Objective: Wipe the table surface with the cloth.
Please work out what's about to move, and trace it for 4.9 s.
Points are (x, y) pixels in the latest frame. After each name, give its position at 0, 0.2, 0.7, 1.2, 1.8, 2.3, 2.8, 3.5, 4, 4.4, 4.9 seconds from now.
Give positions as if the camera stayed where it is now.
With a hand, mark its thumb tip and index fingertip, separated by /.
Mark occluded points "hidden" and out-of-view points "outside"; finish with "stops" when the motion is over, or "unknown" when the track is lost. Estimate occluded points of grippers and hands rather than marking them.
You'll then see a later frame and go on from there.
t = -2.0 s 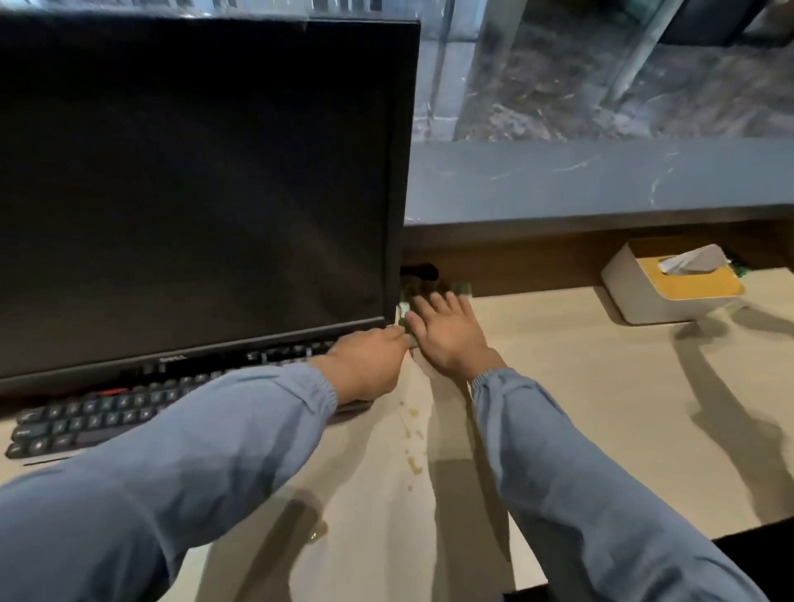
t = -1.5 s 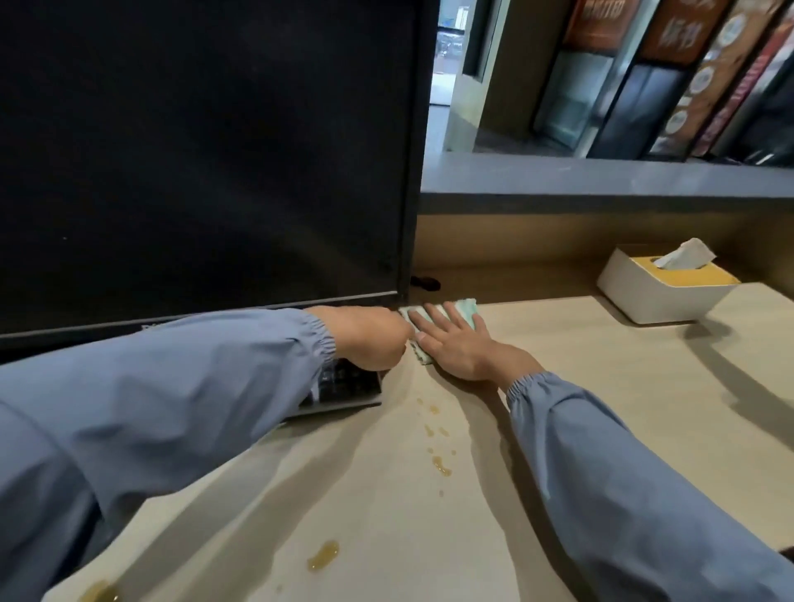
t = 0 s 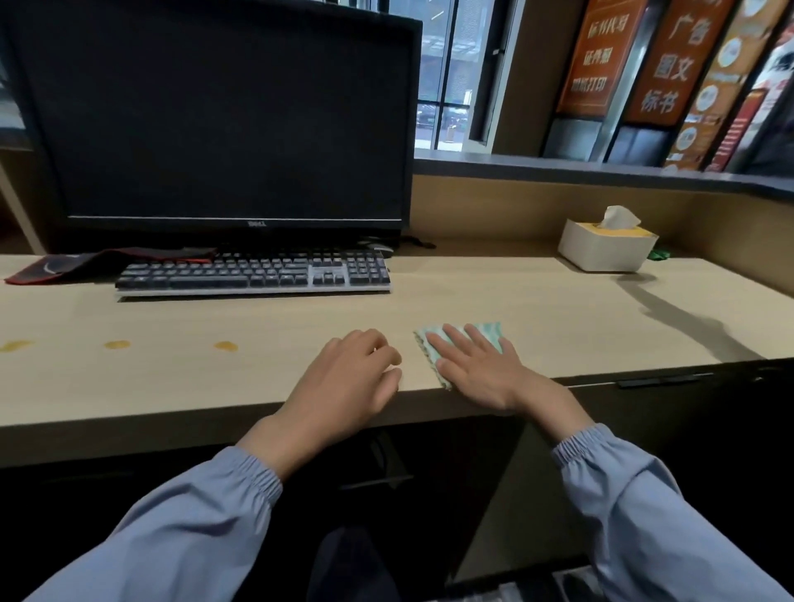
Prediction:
green and white striped cloth: (464, 350) (458, 349) (432, 291) (418, 262) (437, 325) (435, 330) (423, 261) (425, 274) (436, 357) (404, 326) (386, 322)
left hand: (396, 371)/(395, 362) (382, 364)/(376, 365) (345, 332)/(332, 332) (338, 328)/(325, 328) (334, 334)/(323, 328) (333, 336)/(324, 330) (337, 334)/(329, 334) (331, 329)/(323, 330) (329, 334)/(322, 331) (302, 350)/(295, 351) (280, 353)/(273, 363)
right hand: (440, 358)/(428, 331) (430, 355)/(422, 329) (407, 295)/(404, 280) (397, 266)/(396, 255) (417, 334)/(406, 309) (417, 338)/(407, 313) (404, 266)/(404, 257) (405, 277)/(403, 265) (418, 372)/(406, 339) (377, 330)/(372, 307) (359, 326)/(354, 304)

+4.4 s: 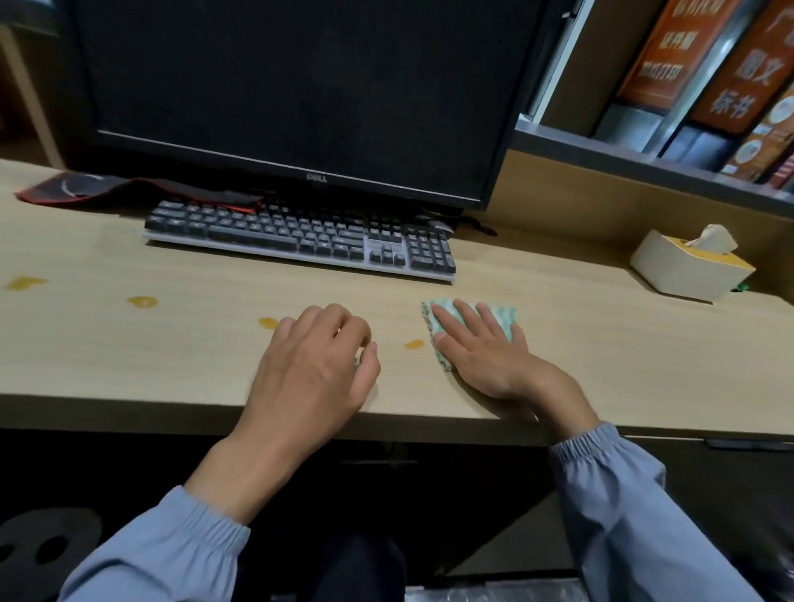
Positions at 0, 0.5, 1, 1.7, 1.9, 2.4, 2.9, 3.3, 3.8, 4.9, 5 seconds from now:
green and white striped cloth: (473, 331) (454, 324) (438, 341) (412, 348) (408, 369) (366, 294) (352, 368) (331, 329) (309, 306) (269, 310) (259, 337)
left hand: (364, 349)/(355, 347) (338, 349)/(326, 357) (338, 350)/(326, 357) (308, 353)/(299, 361) (264, 355)/(256, 368) (235, 354)/(236, 363) (204, 370)/(208, 368) (196, 370)/(199, 353) (193, 369)/(193, 348) (140, 385)/(155, 357) (125, 390)/(143, 359)
right hand: (441, 331)/(435, 301) (422, 324)/(416, 293) (402, 345)/(400, 309) (372, 350)/(370, 313) (369, 376)/(370, 328) (329, 294)/(329, 268) (304, 378)/(309, 326) (285, 334)/(290, 294) (264, 311)/(268, 277) (219, 319)/(227, 279) (203, 350)/(212, 302)

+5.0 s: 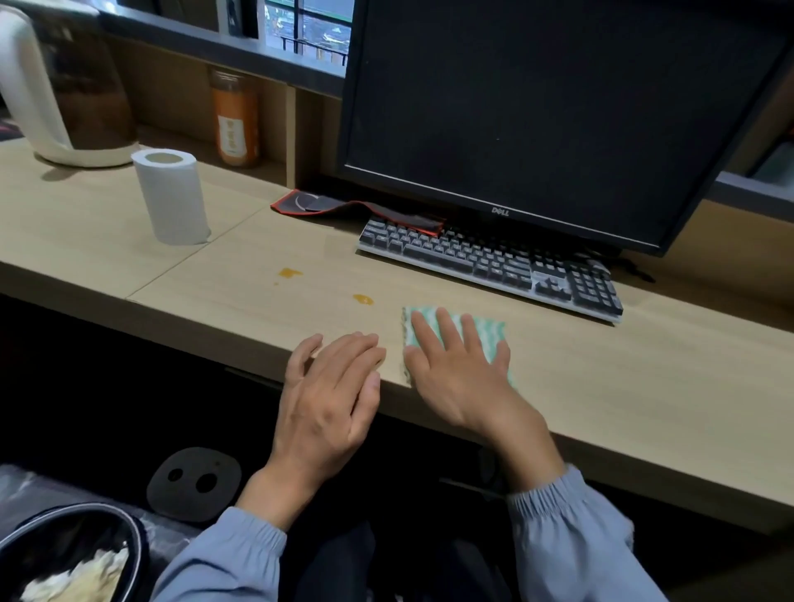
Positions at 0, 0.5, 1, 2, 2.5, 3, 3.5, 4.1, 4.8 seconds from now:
green and white striped cloth: (455, 345) (431, 317) (422, 305) (389, 281) (372, 321) (354, 265) (346, 335) (325, 260) (322, 232)
left hand: (368, 367)/(374, 345) (312, 338)/(314, 319) (312, 339)/(313, 318) (314, 344)/(315, 321) (220, 278)/(227, 286) (221, 277)/(227, 281) (215, 281)/(225, 281) stops
right hand: (415, 347)/(417, 308) (392, 318)/(395, 287) (384, 303)/(389, 276) (349, 282)/(358, 258) (328, 326)/(334, 289) (319, 265)/(328, 243) (300, 342)/(307, 296) (285, 263)/(297, 239) (284, 232)/(303, 215)

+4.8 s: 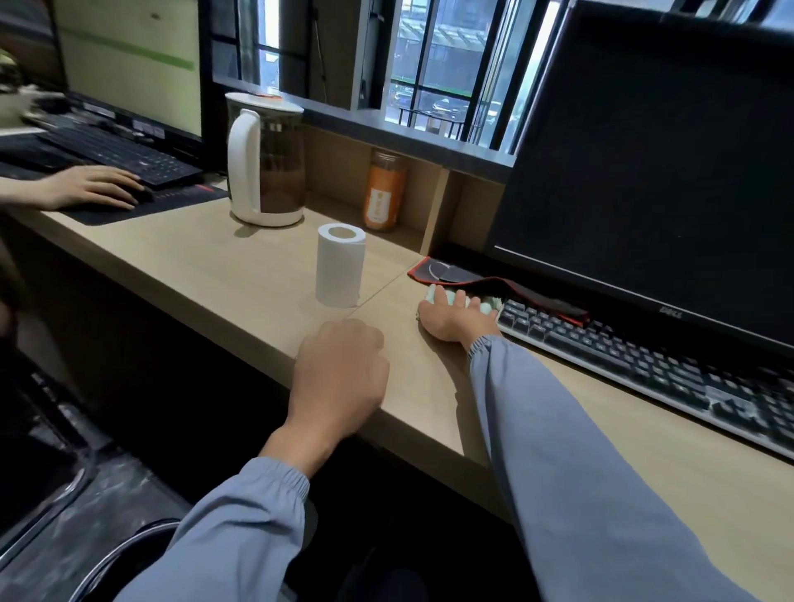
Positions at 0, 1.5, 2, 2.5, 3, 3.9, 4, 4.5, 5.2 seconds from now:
green and white striped cloth: (459, 308) (424, 295) (390, 348) (370, 346) (362, 361) (410, 398) (402, 391) (437, 408) (487, 434)
left hand: (369, 356)/(373, 351) (332, 300)/(329, 325) (322, 297)/(335, 315) (311, 289)/(328, 303) (322, 296)/(337, 315) (321, 294)/(332, 312) (324, 297)/(332, 314) (337, 306)/(331, 322) (356, 319)/(346, 322)
right hand: (425, 305)/(440, 288) (393, 294)/(398, 277) (346, 347)/(352, 318) (338, 359)/(329, 327) (336, 401)/(311, 354) (387, 412)/(383, 361) (370, 397)/(373, 353) (379, 423)/(401, 367) (438, 438)/(435, 387)

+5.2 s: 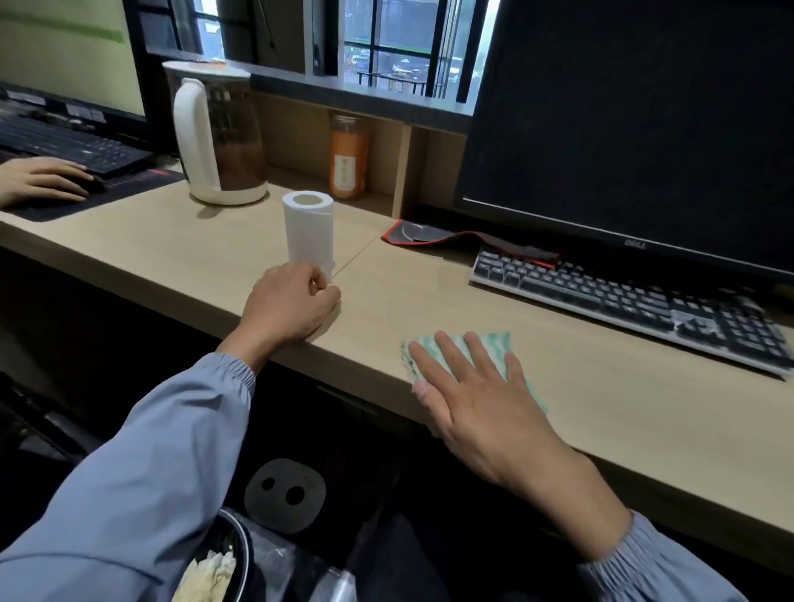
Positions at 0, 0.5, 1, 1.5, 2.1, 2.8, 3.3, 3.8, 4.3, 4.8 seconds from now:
green and white striped cloth: (469, 374) (400, 281) (421, 275) (462, 373) (446, 320) (488, 321) (542, 334) (547, 349) (695, 431) (580, 396)
left hand: (334, 285)/(324, 289) (331, 289)/(324, 286) (332, 288)/(325, 286) (340, 291)/(338, 294) (348, 295)/(353, 297) (449, 309)/(447, 311) (446, 312)/(435, 301) (452, 316)/(445, 309) (456, 320)/(447, 315) (461, 323)/(455, 323)
right hand: (423, 383)/(416, 338) (365, 284)/(362, 264) (391, 276)/(388, 259) (437, 385)/(414, 346) (420, 329)/(403, 304) (464, 331)/(444, 307) (529, 341)/(503, 313) (517, 355)/(500, 324) (650, 426)/(630, 384) (524, 396)/(513, 355)

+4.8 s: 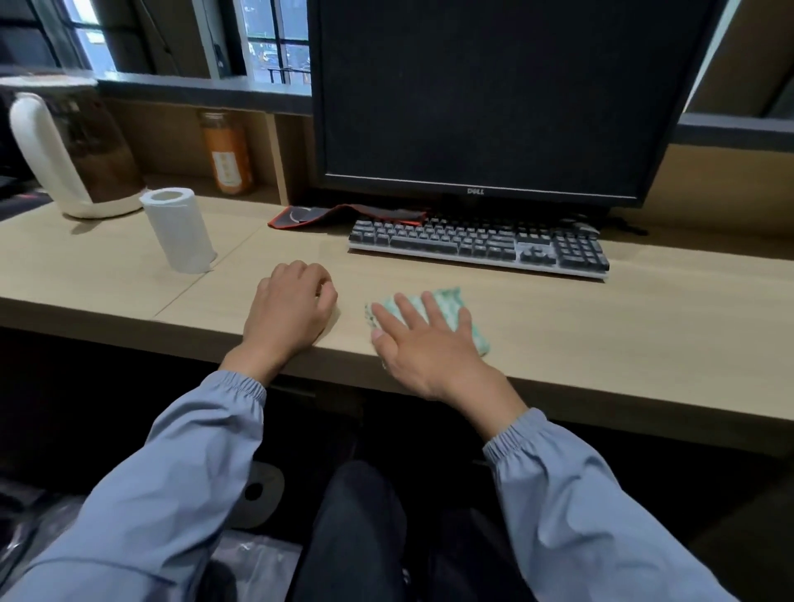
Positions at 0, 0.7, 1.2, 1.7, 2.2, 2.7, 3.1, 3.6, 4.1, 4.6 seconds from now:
green and white striped cloth: (427, 323) (530, 328) (481, 284) (631, 307) (690, 369) (646, 274) (640, 245) (648, 262) (759, 389) (564, 347)
left hand: (325, 282)/(324, 285) (445, 294)/(441, 294) (430, 295)/(422, 292) (446, 301)/(443, 289) (580, 329)/(572, 321) (587, 290)/(574, 297) (576, 284)/(580, 291) (587, 287)/(580, 294) (605, 307)/(580, 309) (500, 313)/(495, 319)
right hand: (376, 330)/(373, 301) (485, 330)/(476, 303) (448, 288)/(441, 269) (588, 303)/(584, 285) (654, 365)/(635, 332) (613, 271)/(605, 258) (611, 243)/(613, 237) (622, 264)/(615, 253) (718, 387)/(690, 349) (512, 355)/(503, 324)

